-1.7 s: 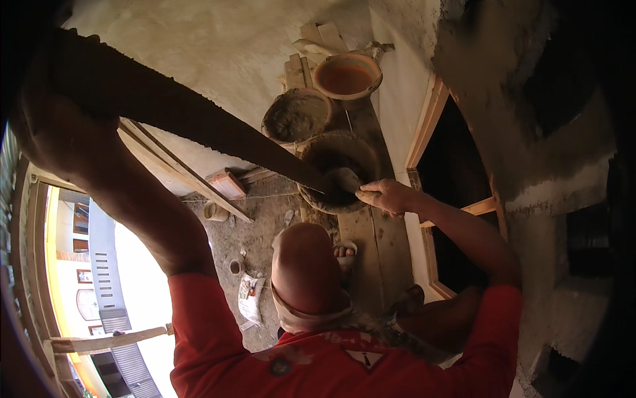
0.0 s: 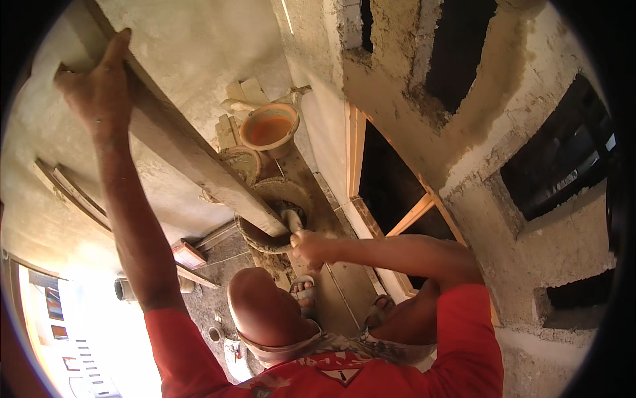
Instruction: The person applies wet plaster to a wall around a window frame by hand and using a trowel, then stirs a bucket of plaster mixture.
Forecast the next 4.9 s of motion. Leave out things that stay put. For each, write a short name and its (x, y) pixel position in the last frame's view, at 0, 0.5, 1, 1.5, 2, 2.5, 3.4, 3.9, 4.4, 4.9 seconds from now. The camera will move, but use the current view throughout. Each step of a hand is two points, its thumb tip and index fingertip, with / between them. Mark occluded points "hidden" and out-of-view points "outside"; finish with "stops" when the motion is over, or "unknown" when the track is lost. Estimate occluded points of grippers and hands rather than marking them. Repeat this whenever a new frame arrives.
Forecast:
long wooden straightedge board: (179, 144) (228, 122) (300, 99) hidden hidden (574, 315) hidden hidden hidden hidden
metal trowel with wooden handle: (294, 223) (314, 171) (424, 224) (528, 299) hidden hidden hidden hidden hidden hidden
right hand: (281, 249)/(283, 220) (343, 213)/(337, 190) (440, 267)/(444, 253) (488, 317)/(493, 313) (527, 337)/(542, 331) (523, 331)/(545, 329) unknown

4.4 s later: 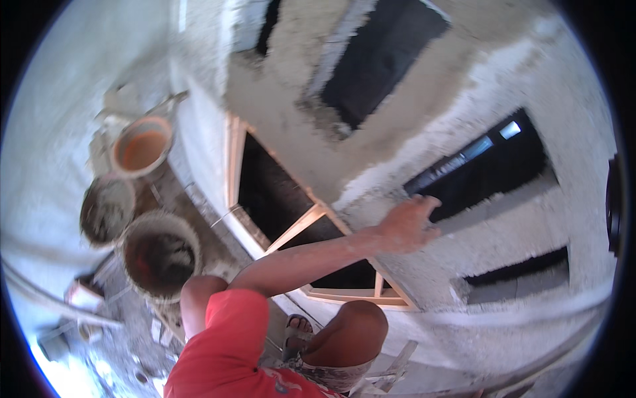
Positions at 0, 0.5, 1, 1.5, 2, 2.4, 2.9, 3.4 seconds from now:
metal trowel with wooden handle: outside hidden hidden (553, 363) (507, 307) (360, 256) (274, 245) (185, 199)
left hand: (436, 234)/(435, 205) (441, 246)/(436, 219) (438, 253)/(437, 228) (443, 261)/(441, 237) (426, 251)/(431, 226) (114, 264)/(99, 253) (109, 280)/(99, 281) (130, 279)/(125, 284)
right hand: (477, 393)/outside (478, 365)/(484, 367) (485, 395)/(487, 396) outside (460, 337)/(469, 331) (369, 295)/(375, 283) (300, 268)/(301, 254) (212, 209)/(207, 194)

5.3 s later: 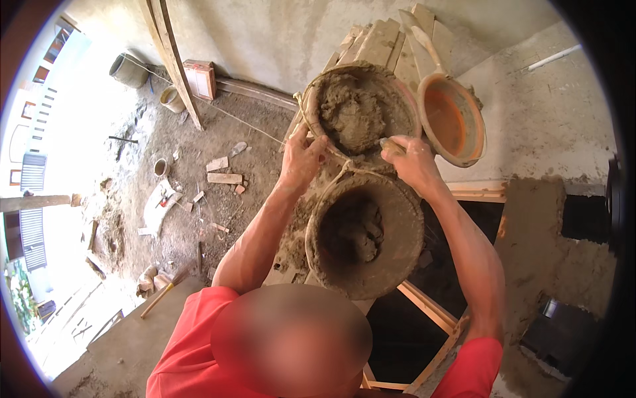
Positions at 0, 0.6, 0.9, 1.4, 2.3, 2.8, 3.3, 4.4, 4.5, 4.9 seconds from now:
metal trowel with wooden handle: (386, 143) (403, 147) (423, 204) (397, 222) (392, 115) (381, 128) (384, 134) (421, 221) (410, 232) (413, 231)
left hand: (325, 139)/(320, 126) (326, 134)/(320, 120) (324, 134)/(319, 123) (298, 219)/(285, 187) (308, 225)/(305, 201) (305, 224)/(308, 204) (307, 221)/(306, 209) (303, 217)/(303, 204) (304, 217)/(303, 203) (303, 218)/(297, 198)
right hand: (385, 152)/(390, 142) (423, 175)/(423, 164) (455, 248)/(449, 229) (425, 272)/(424, 251) (406, 133)/(403, 121) (382, 138)/(380, 133) (383, 132)/(382, 129) (447, 258)/(449, 234) (429, 272)/(430, 250) (427, 281)/(433, 264)

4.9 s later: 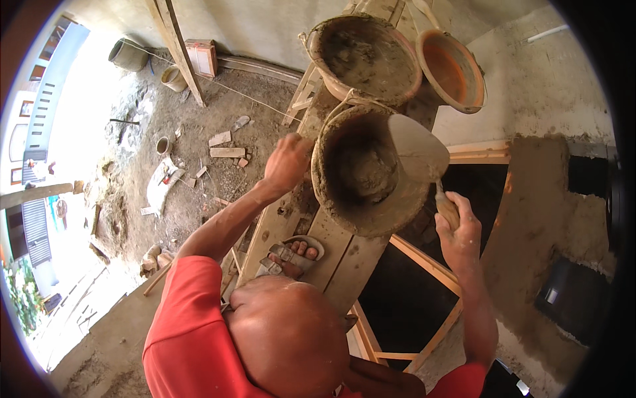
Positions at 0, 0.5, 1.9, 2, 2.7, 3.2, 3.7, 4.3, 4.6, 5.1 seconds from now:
metal trowel with wooden handle: (424, 161) (457, 226) (434, 179) (441, 178) (386, 141) (348, 128) (334, 143) (331, 184) (342, 168) (439, 224)
mortar-coated mixing bucket: (371, 169) (384, 173) (306, 177) (346, 199) (374, 259) stops
left hand: (311, 158)/(306, 139) (351, 176)/(352, 168) (246, 201)/(251, 191) (287, 218)/(298, 214) (348, 250)/(356, 227) (302, 204)/(275, 164) (315, 205)/(303, 168) (317, 201)/(312, 165) (281, 159)/(251, 132) (293, 196)/(280, 172)
right hand: (442, 216)/(447, 197) (451, 269)/(454, 261) (440, 208)/(443, 202) (444, 206)/(449, 198) (406, 165)/(409, 152) (373, 150)/(374, 135) (366, 159)/(362, 143) (349, 192)/(341, 179) (378, 180)/(370, 167) (454, 272)/(455, 248)

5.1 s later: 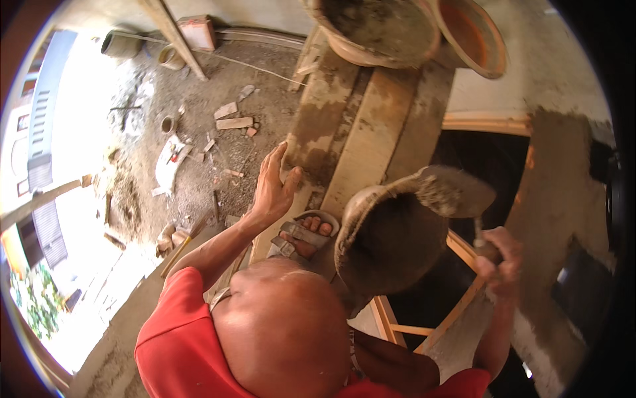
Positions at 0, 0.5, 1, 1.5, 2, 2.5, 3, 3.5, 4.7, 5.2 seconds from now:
metal trowel with wooden handle: (462, 201) (445, 236) (409, 175) stops
mortar-coated mixing bucket: (391, 237) (393, 232) (395, 160) (389, 166) (392, 167) (397, 165) stops
orange water bucket: (471, 35) (471, 35) (471, 35) (464, 34) (482, 66) (520, 129) (514, 156) (512, 155) (495, 87) (467, 28)
left hand: (301, 170)/(285, 144) (364, 229)/(375, 208) (352, 165)/(362, 148) (344, 168)/(356, 143) (348, 167)/(360, 140) (353, 165)/(365, 139) (355, 161)/(368, 136) (357, 163)/(368, 138) (367, 191)/(355, 154) (363, 196)/(346, 157)
right hand: (477, 258)/(480, 231) (459, 295)/(468, 274) (485, 145)/(495, 124) (472, 59)/(467, 65) (483, 96)/(484, 95) (520, 180)/(521, 167) (516, 216)/(521, 195) (516, 220)/(524, 196) (501, 129)/(502, 122) (472, 56)/(467, 56)

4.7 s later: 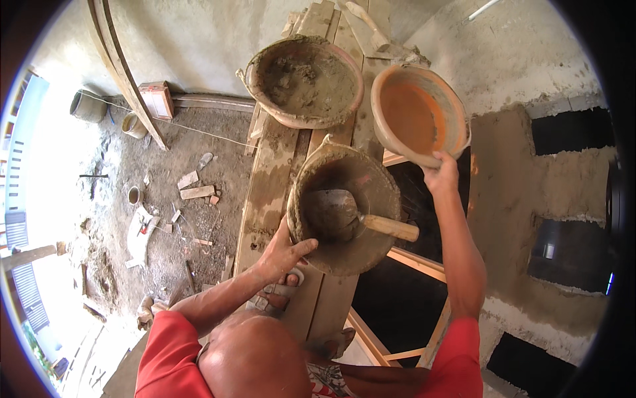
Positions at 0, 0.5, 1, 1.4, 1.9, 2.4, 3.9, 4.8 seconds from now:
metal trowel with wooden handle: (353, 216) (353, 216) (353, 216) (349, 212) (373, 200) (358, 246) (356, 236) (351, 240)
mortar-coated mixing bucket: (344, 208) (343, 210) (343, 208) (347, 206) (345, 211) (355, 222) stops
orange water bucket: (419, 115) (390, 66) stops
left hand: (317, 240)/(302, 210) (315, 245)/(296, 214) (305, 260)/(300, 245) (314, 245)/(308, 245) (309, 205)/(302, 182) (320, 224)/(318, 194) stops
right hand: (435, 150)/(437, 143) (400, 91)/(397, 92) (390, 159)/(392, 145) (382, 230)/(384, 220) (398, 208)/(397, 208) (374, 262)/(373, 252) (382, 266)/(379, 250) (372, 269)/(370, 262)

